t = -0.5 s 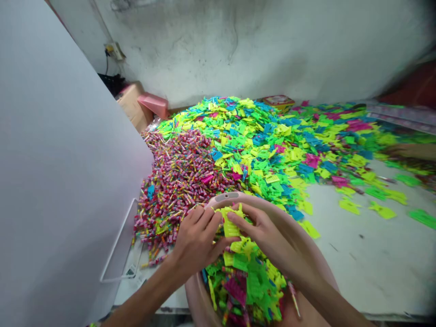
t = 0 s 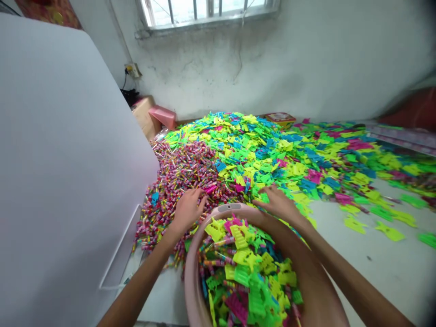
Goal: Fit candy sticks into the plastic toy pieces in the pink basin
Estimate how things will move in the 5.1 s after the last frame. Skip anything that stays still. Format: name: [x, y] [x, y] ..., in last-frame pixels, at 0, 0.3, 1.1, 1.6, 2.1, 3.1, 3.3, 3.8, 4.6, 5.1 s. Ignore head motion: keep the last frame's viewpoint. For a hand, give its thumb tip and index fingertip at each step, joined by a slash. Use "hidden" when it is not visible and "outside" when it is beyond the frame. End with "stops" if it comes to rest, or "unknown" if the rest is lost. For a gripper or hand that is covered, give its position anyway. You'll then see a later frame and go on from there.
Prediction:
yellow plastic toy piece: hidden hidden hidden hidden hidden [282, 127] [270, 134] [278, 128] [255, 145] [243, 176]
pink wrapped candy stick: hidden hidden hidden hidden hidden [238, 111] [249, 113] [243, 145] [219, 161] [215, 164]
left hand: [207, 198]/[206, 196] [207, 200]/[204, 194] [231, 190]/[230, 191] [224, 184]/[224, 185] [229, 174]/[228, 175] [238, 115]/[236, 108] [246, 117]/[248, 111] [242, 150]/[246, 143] [229, 155]/[228, 155] [214, 166]/[217, 160]
right hand: [255, 200]/[258, 196] [255, 198]/[257, 194] [251, 180]/[253, 181] [257, 180]/[262, 181] unknown

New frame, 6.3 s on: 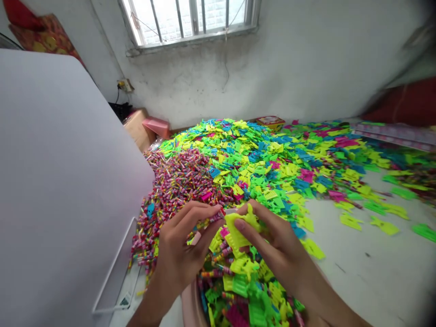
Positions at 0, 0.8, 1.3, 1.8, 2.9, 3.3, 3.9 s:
yellow plastic toy piece: [241, 228] [240, 226] [232, 236] [226, 238] [235, 244] [235, 244] hidden
pink wrapped candy stick: [218, 215] [219, 216] [210, 231] hidden hidden hidden hidden
yellow plastic toy piece: hidden hidden hidden hidden hidden [237, 187] [227, 215]
left hand: [219, 223]/[222, 214] [217, 227]/[223, 218] [214, 235]/[217, 232] [232, 250]/[213, 222] [213, 222]/[214, 220] [202, 199]/[200, 199] [221, 214]/[225, 207]
right hand: [235, 224]/[236, 218] [237, 227]/[235, 229] [228, 225]/[226, 228] [222, 223]/[219, 224] [251, 201]/[249, 203] [234, 188]/[236, 188] [231, 217]/[227, 204]

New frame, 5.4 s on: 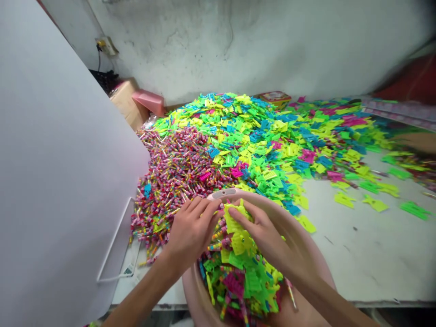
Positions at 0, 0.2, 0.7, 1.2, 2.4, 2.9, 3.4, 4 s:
yellow plastic toy piece: [235, 218] [236, 220] [234, 231] [234, 231] hidden hidden hidden hidden
magenta plastic toy piece: [205, 176] [205, 176] [205, 176] [205, 176] [234, 204] [237, 216] [226, 219] [229, 232]
pink wrapped candy stick: hidden hidden hidden hidden [219, 194] [220, 209] hidden hidden
left hand: [226, 219]/[225, 206] [241, 231]/[222, 203] [231, 225]/[229, 211] [208, 194]/[206, 189] [215, 195]/[223, 191] [215, 214]/[227, 205] [232, 230]/[219, 200] [232, 238]/[222, 209]
right hand: [229, 206]/[223, 205] [230, 207]/[224, 202] [241, 207]/[238, 217] [208, 175]/[205, 171] [228, 203]/[225, 200] [227, 208]/[226, 215] [215, 209]/[215, 212] [220, 217]/[221, 218]

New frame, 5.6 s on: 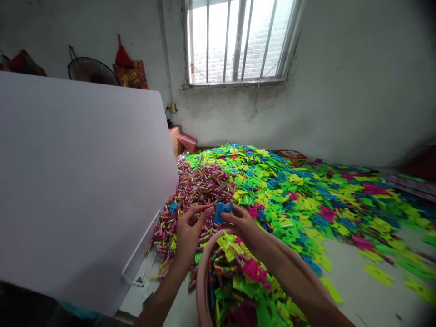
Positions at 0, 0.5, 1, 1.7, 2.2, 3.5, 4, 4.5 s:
blue plastic toy piece: [222, 213] [229, 226] [239, 245] [241, 253] [245, 264] [245, 272] [243, 274] [238, 273]
red-tipped candy stick: [209, 210] [213, 228] [221, 241] [220, 233] [221, 246] [213, 259] [212, 266] [212, 270]
left hand: [211, 209]/[210, 208] [215, 234]/[213, 230] [221, 251]/[223, 244] [219, 240]/[223, 231] [222, 256]/[228, 243] [223, 259]/[225, 258] [224, 264]/[227, 264] [223, 271]/[223, 270]

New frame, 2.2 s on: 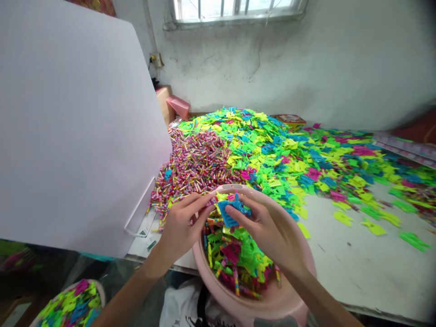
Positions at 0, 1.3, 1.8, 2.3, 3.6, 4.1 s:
blue plastic toy piece: [233, 212] [233, 218] [231, 220] [227, 221] [221, 257] [226, 221]
red-tipped candy stick: [212, 200] [204, 211] [203, 217] [203, 220] [180, 249] hidden
left hand: [212, 208]/[218, 197] [214, 211]/[216, 210] [214, 214]/[217, 214] [213, 220]/[213, 220] [194, 237]/[189, 254] [151, 240]/[155, 243]
right hand: [225, 205]/[226, 208] [225, 213]/[228, 219] [224, 218]/[229, 225] [224, 223]/[226, 227] [237, 258]/[220, 250] [225, 215]/[222, 213]

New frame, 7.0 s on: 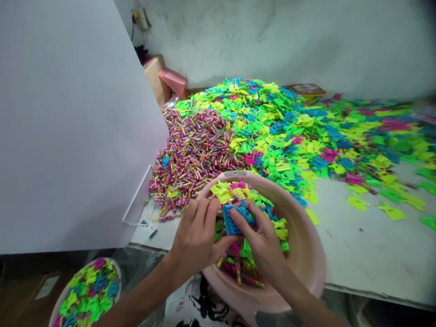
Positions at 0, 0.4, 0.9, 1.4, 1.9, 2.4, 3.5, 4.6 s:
blue plastic toy piece: [236, 219] [238, 218] [229, 204] stops
yellow plastic toy piece: hidden hidden hidden hidden hidden [237, 143] [244, 171] [249, 179]
red-tipped candy stick: hidden hidden hidden hidden hidden hidden [213, 155] [235, 177]
pink basin of toys: [260, 247] [260, 247] [260, 247] [255, 250] [249, 231] [253, 210] stops
left hand: [238, 236]/[222, 201] [237, 235]/[227, 220] [215, 208]/[216, 214] [230, 233]/[226, 213] [195, 187]/[198, 187] [208, 178]/[206, 175] [227, 160]/[227, 159] [234, 184]/[239, 176]
right hand: [230, 209]/[230, 206] [231, 208]/[231, 205] [237, 210]/[231, 202] [264, 224]/[264, 212] [282, 202]/[276, 189] [234, 146]/[236, 141] [242, 169]/[238, 170] [248, 185]/[248, 190]

